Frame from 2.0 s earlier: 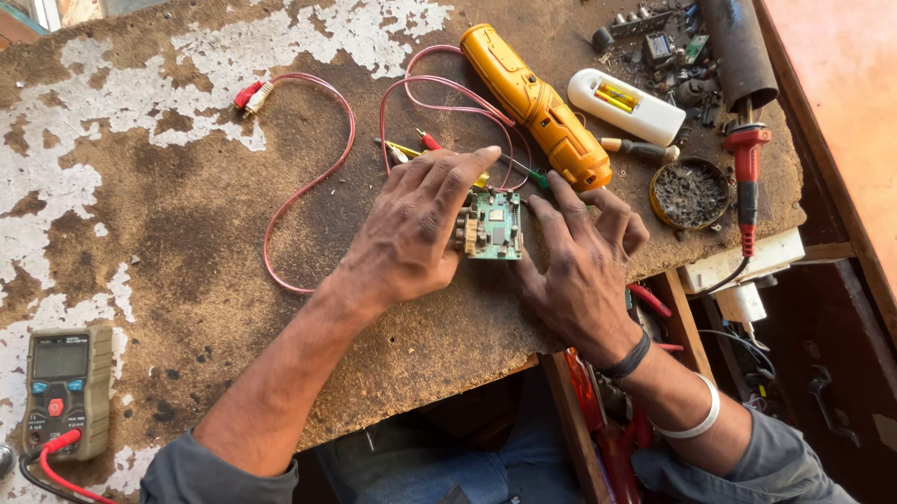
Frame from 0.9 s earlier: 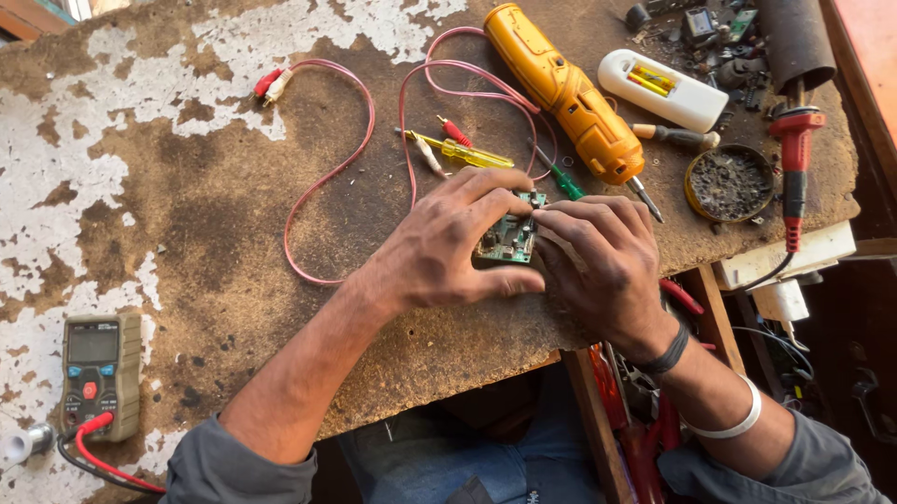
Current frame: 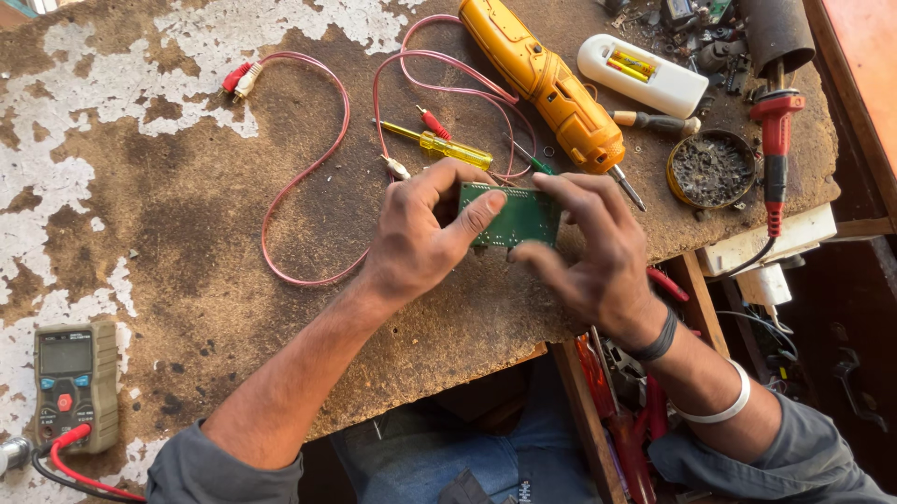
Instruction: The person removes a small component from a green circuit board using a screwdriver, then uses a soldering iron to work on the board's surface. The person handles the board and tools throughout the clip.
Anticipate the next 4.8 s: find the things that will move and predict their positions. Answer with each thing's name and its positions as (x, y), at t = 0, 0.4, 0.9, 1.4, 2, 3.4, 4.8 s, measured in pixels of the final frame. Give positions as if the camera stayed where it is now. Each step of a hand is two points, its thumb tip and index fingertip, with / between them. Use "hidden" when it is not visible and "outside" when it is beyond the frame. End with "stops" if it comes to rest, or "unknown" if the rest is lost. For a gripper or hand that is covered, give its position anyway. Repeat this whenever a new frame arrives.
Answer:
small green circuit board: (507, 217) (515, 200) (505, 217) (510, 206) (494, 182) (496, 194) (466, 222)
red-handled soldering iron: (775, 126) (775, 126) (775, 126) (775, 126) (819, 124) (879, 258) (578, 257)
left hand: (499, 203)/(489, 196) (528, 250)/(504, 158) (513, 246)/(498, 196) (514, 227)/(508, 166) (503, 205)/(480, 153) (509, 208)/(484, 156) (410, 169)/(456, 171)
right hand: (515, 244)/(542, 175) (511, 248)/(551, 158) (514, 253)/(541, 177) (557, 223)/(593, 167) (810, 144)/(819, 138) (870, 260)/(870, 243) (593, 282)/(585, 239)

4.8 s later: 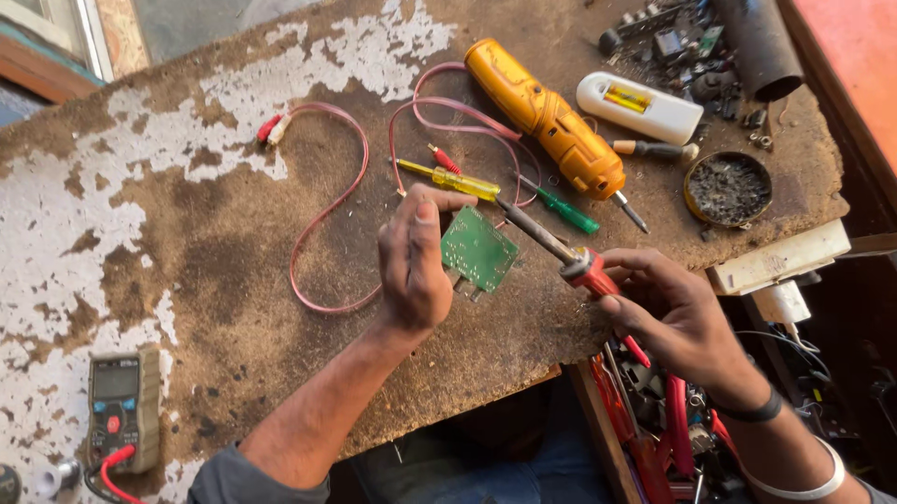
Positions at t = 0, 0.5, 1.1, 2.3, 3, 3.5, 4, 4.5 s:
small green circuit board: (476, 249) (473, 242) (467, 254) (461, 262) (464, 239) stops
red-handled soldering iron: (593, 277) (586, 271) (584, 272) (581, 273) (569, 273) (563, 281) (561, 287) (553, 290)
left hand: (421, 204)/(466, 202) (421, 194)/(451, 197) (427, 190)/(458, 209) (433, 187)/(462, 220) (426, 181)/(450, 198) stops
right hand: (608, 302)/(598, 259) (606, 293)/(588, 260) (606, 295)/(588, 261) (599, 304)/(589, 262) (585, 303)/(577, 266) (582, 307)/(572, 270) (582, 317)/(571, 279) (569, 319)/(560, 285)

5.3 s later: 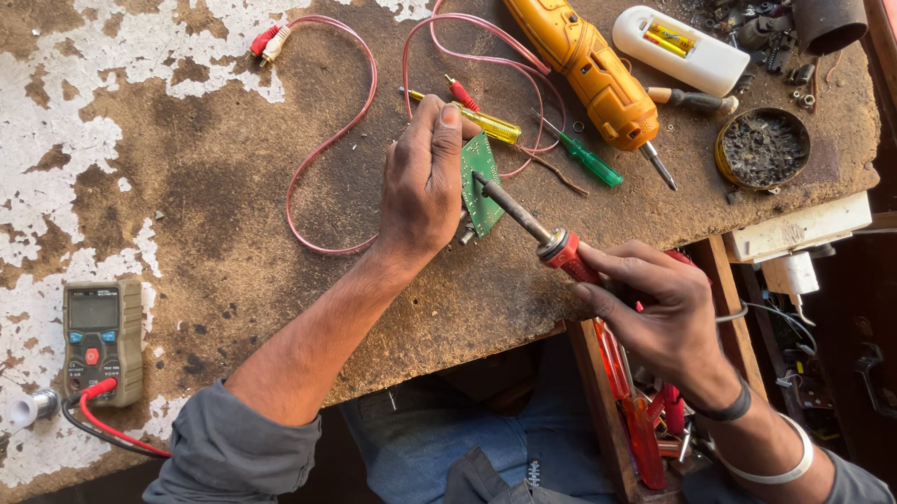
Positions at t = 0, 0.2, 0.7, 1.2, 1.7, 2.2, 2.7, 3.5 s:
small green circuit board: (479, 185) (478, 184) (481, 184) (479, 181) (479, 182) (491, 180) (504, 153) (513, 159)
red-handled soldering iron: (568, 258) (563, 258) (560, 262) (559, 259) (558, 259) (702, 193) (894, 153) outside
left hand: (444, 111)/(465, 138) (443, 112)/(464, 139) (446, 112)/(468, 138) (445, 112)/(467, 134) (444, 111)/(464, 137) (477, 113)/(477, 122) (487, 123)/(482, 96) (504, 130)/(501, 95)
right hand: (581, 294)/(579, 247) (579, 294)/(577, 248) (573, 299)/(573, 254) (573, 298)/(573, 253) (572, 297)/(567, 256) (691, 226)/(727, 184) (871, 186)/outside outside

